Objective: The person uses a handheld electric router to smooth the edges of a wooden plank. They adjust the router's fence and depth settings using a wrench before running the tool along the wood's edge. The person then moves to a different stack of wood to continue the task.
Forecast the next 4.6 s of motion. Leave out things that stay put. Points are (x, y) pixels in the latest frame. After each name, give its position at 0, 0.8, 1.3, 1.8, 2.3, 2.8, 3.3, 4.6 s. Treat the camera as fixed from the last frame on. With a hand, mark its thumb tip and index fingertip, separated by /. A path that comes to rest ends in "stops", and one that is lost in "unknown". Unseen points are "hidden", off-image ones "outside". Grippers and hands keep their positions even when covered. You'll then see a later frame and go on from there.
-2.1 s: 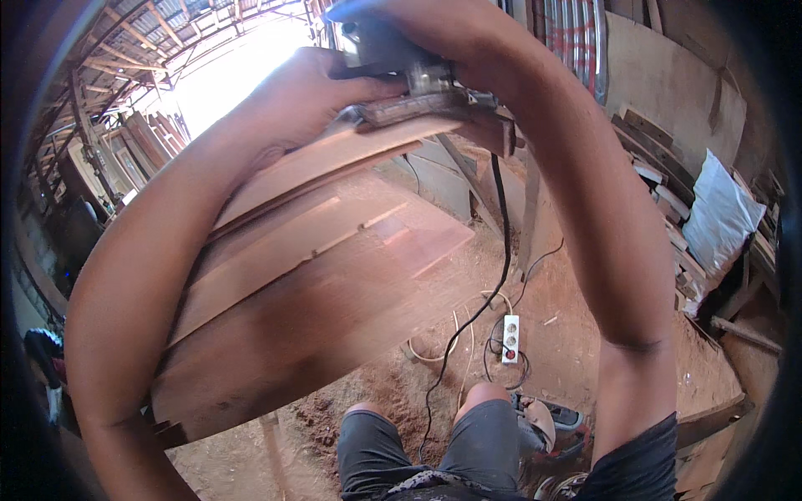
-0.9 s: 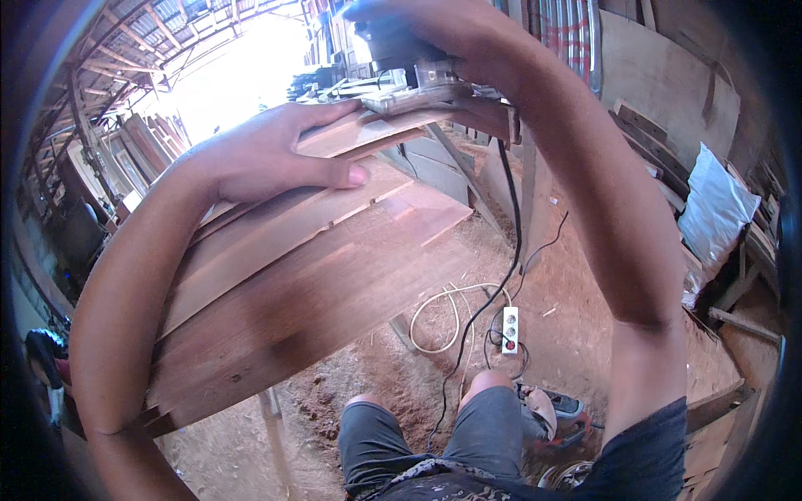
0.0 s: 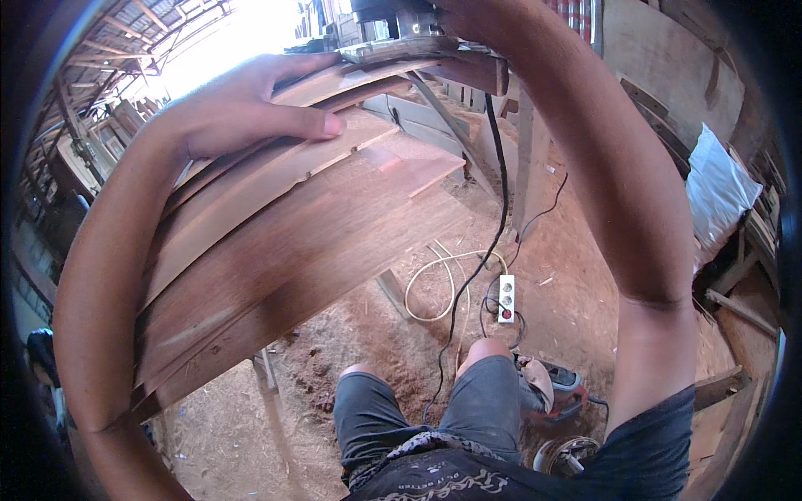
handheld electric trim router with fence: (403, 23) (411, 31) (401, 40) (398, 42) (397, 43) (402, 44) (395, 46) (409, 30)
left hand: (335, 136)/(307, 73) (325, 134)/(315, 65) (325, 131)/(312, 78) (311, 128)/(293, 97) (318, 122)/(311, 63) (306, 122)/(291, 76) (311, 125)/(311, 60) (293, 124)/(301, 53)

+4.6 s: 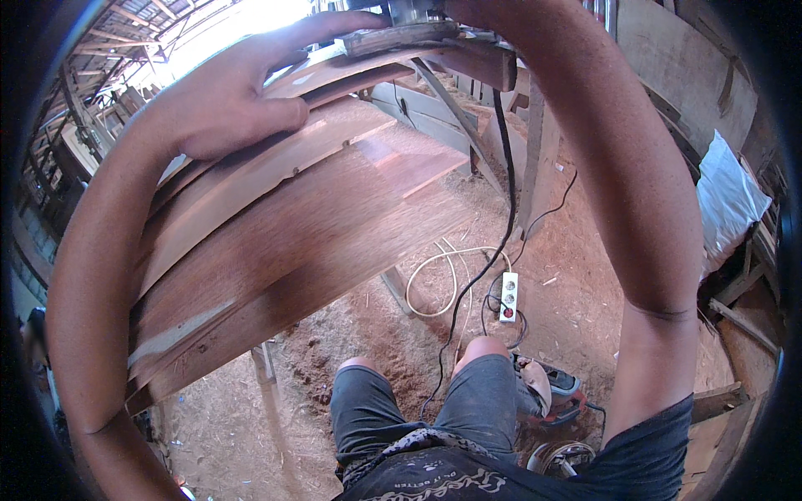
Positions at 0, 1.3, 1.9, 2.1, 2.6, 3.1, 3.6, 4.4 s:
handheld electric trim router with fence: (411, 18) hidden hidden (31, 260) (38, 309) hidden hidden hidden
black Y-shaped socket wrench: hidden (182, 109) (182, 109) (182, 109) (203, 93) hidden hidden hidden
left hand: (288, 115)/(300, 42) outside unknown

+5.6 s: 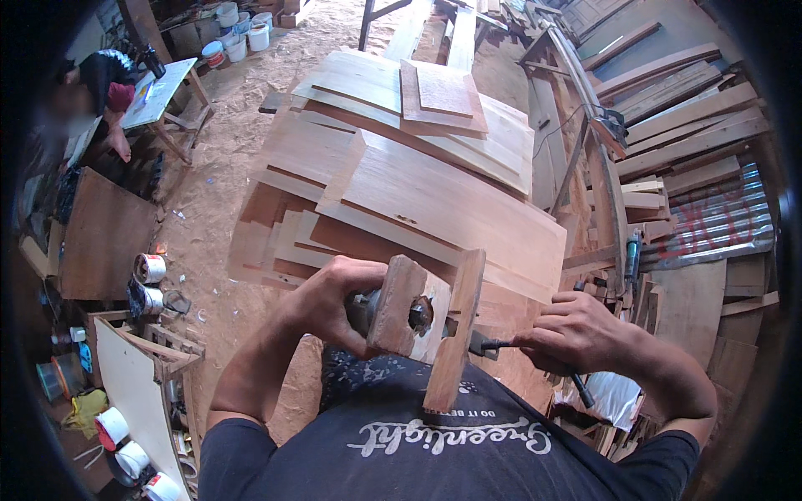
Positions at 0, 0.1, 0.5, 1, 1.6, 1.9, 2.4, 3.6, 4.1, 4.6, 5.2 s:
handheld electric trim router with fence: (391, 313) (390, 317) (396, 331) (391, 210) (405, 224) (404, 221) (396, 230) (386, 244) (402, 257) (403, 259) (367, 238)
black Y-shaped socket wrench: (551, 347) (552, 351) (536, 354) (671, 239) (627, 277) (640, 281) (602, 267) (598, 281) (591, 284) (595, 280) (586, 319)
left hand: (381, 353)/(405, 294) (379, 358)/(404, 302) (379, 364)/(404, 316) (403, 188)/(403, 168) (416, 208)/(416, 181) (413, 204)/(415, 174) (397, 220)/(398, 186) (374, 260)/(386, 219) (397, 279)/(394, 241) (381, 259)/(397, 222) (317, 193)/(372, 186)
right hand: (532, 348)/(522, 340) (527, 356)/(521, 348) (523, 376)/(513, 365) (642, 218)/(630, 207) (567, 244)/(555, 234) (580, 240)/(569, 227) (528, 220)/(502, 220) (544, 243)/(494, 240) (580, 229)/(515, 246) (578, 238)/(516, 234) (507, 276)/(487, 278)

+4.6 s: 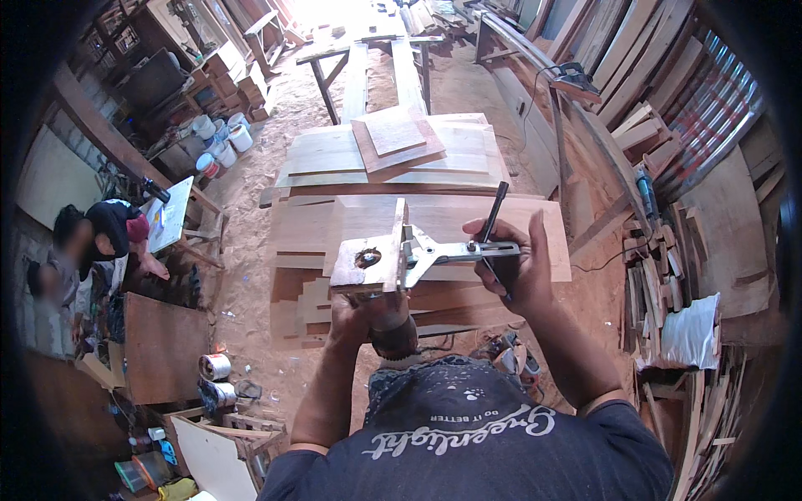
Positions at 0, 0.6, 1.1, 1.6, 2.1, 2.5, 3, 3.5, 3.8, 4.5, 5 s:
handheld electric trim router with fence: (385, 291) (350, 284) (352, 321) (356, 312) (361, 279) (370, 255) (379, 261) (386, 267) (388, 275) (389, 279) (386, 283)
black Y-shaped socket wrench: (482, 248) (477, 292) (482, 335) (474, 290) (521, 191) (483, 68) (452, 137) (461, 115) (452, 158) (473, 149) (503, 134)
left hand: (369, 297)/(382, 262) (304, 264)/(349, 242) (304, 288)/(325, 260) (343, 317)/(350, 281) (356, 285)/(354, 248) (375, 235)/(365, 212) (388, 243)/(376, 219) (380, 246)/(379, 219) (393, 259)/(384, 224) (375, 260)/(378, 222) (351, 266)/(392, 232)
right hand: (532, 208)/(472, 232) (479, 271)/(462, 280) (473, 303)/(465, 316) (471, 283)/(455, 288) (525, 161)/(511, 165) (472, 67)/(459, 62) (437, 128)/(431, 126) (434, 192)/(400, 125) (439, 209)/(386, 161) (455, 210)/(397, 156) (459, 144)/(427, 125)

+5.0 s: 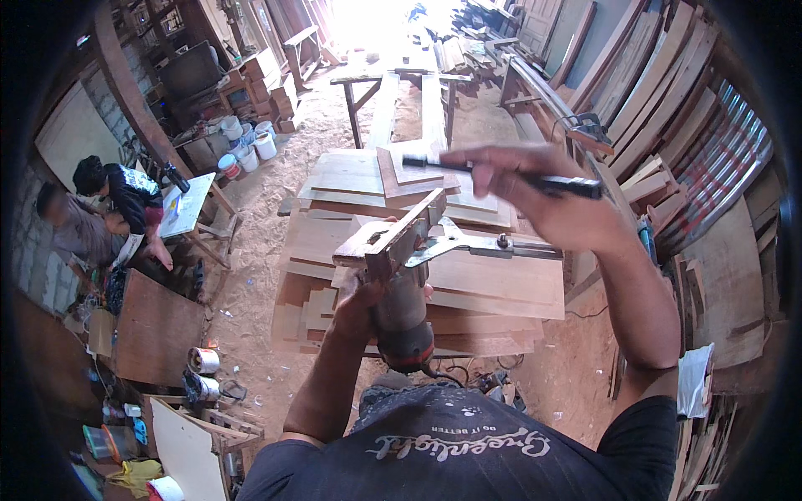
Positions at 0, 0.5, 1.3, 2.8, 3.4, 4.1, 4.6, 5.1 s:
handheld electric trim router with fence: (396, 294) (400, 294) (413, 297) (420, 329) (428, 328) (425, 324) (426, 329) (432, 331)
black Y-shaped socket wrench: (514, 174) (481, 220) (503, 222) (453, 260) (457, 267) (504, 301) (501, 295) (502, 295)
left hand: (369, 272)/(408, 251) (373, 283)/(404, 242) (415, 283)/(391, 219) (424, 326)/(421, 263) (428, 319)/(422, 273) (415, 314)/(420, 272) (419, 326)/(428, 278) (423, 332)/(434, 280)
right hand: (477, 178)/(454, 160) (486, 226)/(436, 199) (505, 251)/(449, 205) (479, 272)/(422, 260) (474, 285)/(425, 272) (506, 307)/(495, 296) (495, 307)/(490, 298) (500, 301)/(516, 271)

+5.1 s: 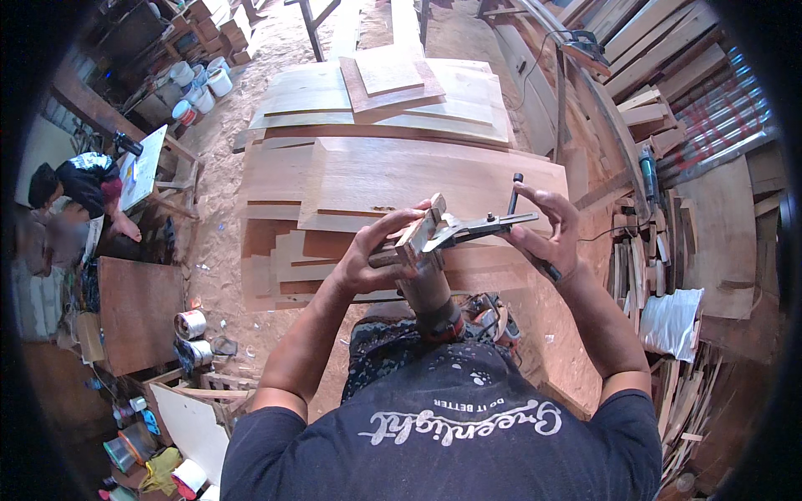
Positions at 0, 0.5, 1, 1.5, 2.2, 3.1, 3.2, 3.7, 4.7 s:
black Y-shaped socket wrench: (510, 229) (522, 238) (531, 253) (526, 249) (524, 250) (524, 246) (522, 244) (523, 240) (529, 252)
left hand: (416, 281)/(423, 212) (423, 281)/(434, 217) (427, 280)/(434, 216) (418, 280)/(427, 214) (423, 286)/(435, 217) (426, 282)/(442, 216) (426, 282)/(440, 216) (425, 284)/(442, 218) (427, 295)/(438, 229)
right hand: (507, 236)/(527, 201) (508, 252)/(516, 219) (518, 247)/(516, 254) (519, 259)/(520, 251) (512, 260)/(511, 254) (508, 251)/(521, 256) (508, 247)/(526, 255) (506, 250)/(539, 204) (506, 262)/(507, 254)

